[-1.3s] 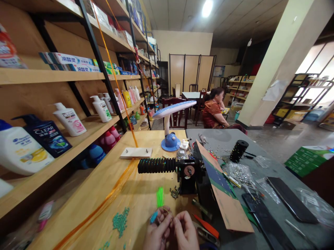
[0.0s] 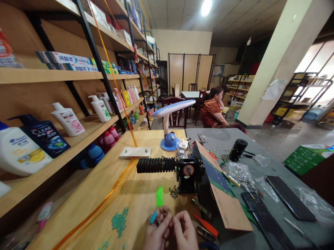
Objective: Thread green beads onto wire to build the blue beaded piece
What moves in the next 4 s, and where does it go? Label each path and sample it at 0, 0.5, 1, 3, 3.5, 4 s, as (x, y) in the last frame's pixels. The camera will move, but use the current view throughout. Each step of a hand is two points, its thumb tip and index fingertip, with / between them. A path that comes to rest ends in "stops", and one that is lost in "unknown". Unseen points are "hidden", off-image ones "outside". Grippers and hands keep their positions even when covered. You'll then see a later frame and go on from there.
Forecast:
right hand: (176, 216)/(173, 224) (175, 217)/(173, 225) (177, 216)/(174, 224) (118, 235)/(105, 232) (86, 248)/outside outside

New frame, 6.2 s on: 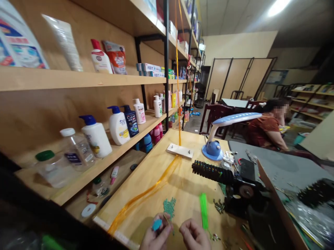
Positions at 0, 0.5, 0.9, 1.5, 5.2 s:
blue beaded piece with wire: hidden (177, 222) (180, 221) (181, 221) (177, 199)
right hand: (181, 224)/(181, 234) (198, 235)/(193, 246) (199, 235)/(195, 248) (197, 233)/(192, 245) (184, 208)/(182, 216)

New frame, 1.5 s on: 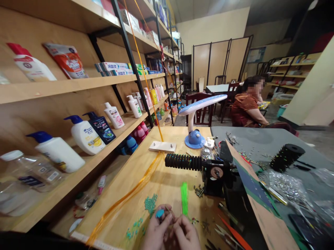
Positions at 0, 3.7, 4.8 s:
blue beaded piece with wire: (160, 213) (155, 194) (156, 192)
left hand: (172, 212)/(169, 208) (164, 191)/(162, 191) (165, 190)/(163, 189)
right hand: (175, 221)/(174, 232) (166, 201)/(166, 208) (166, 202)/(167, 195)

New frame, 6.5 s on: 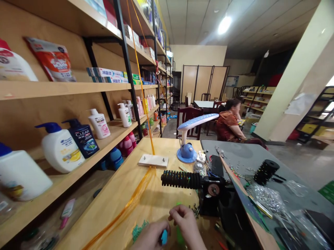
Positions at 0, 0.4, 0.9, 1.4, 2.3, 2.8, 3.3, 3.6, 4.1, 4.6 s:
blue beaded piece with wire: (164, 237) (169, 232) (176, 240) (175, 243) (177, 244) (175, 236) (179, 235) (181, 237) stops
small olive lighter: hidden hidden (227, 238) (227, 238) (227, 238) (214, 238) (199, 239) stops
left hand: (163, 242)/(170, 241) (176, 229)/(176, 227) (180, 235)/(183, 237) (176, 241)/(179, 244) (176, 244)/(179, 246) (178, 234)/(180, 240) (179, 232)/(183, 238) (180, 234)/(185, 240) stops
right hand: (170, 210)/(171, 217) (179, 220)/(176, 225) (184, 232)/(177, 232) (187, 247)/(185, 228) outside/(182, 232) (228, 232)/(218, 225) (200, 224)/outside (192, 227)/(191, 245) (192, 226)/(191, 249) (198, 222)/(193, 246)

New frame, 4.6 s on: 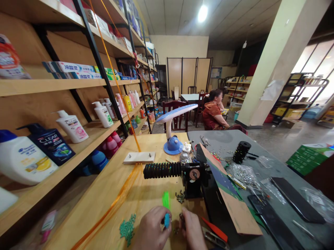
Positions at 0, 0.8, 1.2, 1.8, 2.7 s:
right hand: (182, 204)/(178, 226) (203, 201)/(198, 203) (183, 211)/(179, 216) (177, 217)/(177, 213) (184, 208)/(181, 214)

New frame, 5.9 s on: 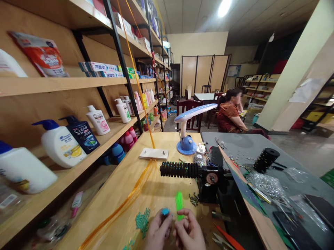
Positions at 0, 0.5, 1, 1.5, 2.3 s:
blue beaded piece with wire: (165, 212) (167, 214) (168, 216) (164, 215) (153, 204)
left hand: (171, 214)/(170, 219) (173, 215)/(172, 220) (176, 217)/(173, 224) (173, 213)/(173, 216) (160, 202)/(162, 204)
right hand: (177, 219)/(177, 215) (176, 217)/(177, 214) (177, 215)/(177, 212) (175, 214)/(173, 217) (169, 211)/(169, 221)

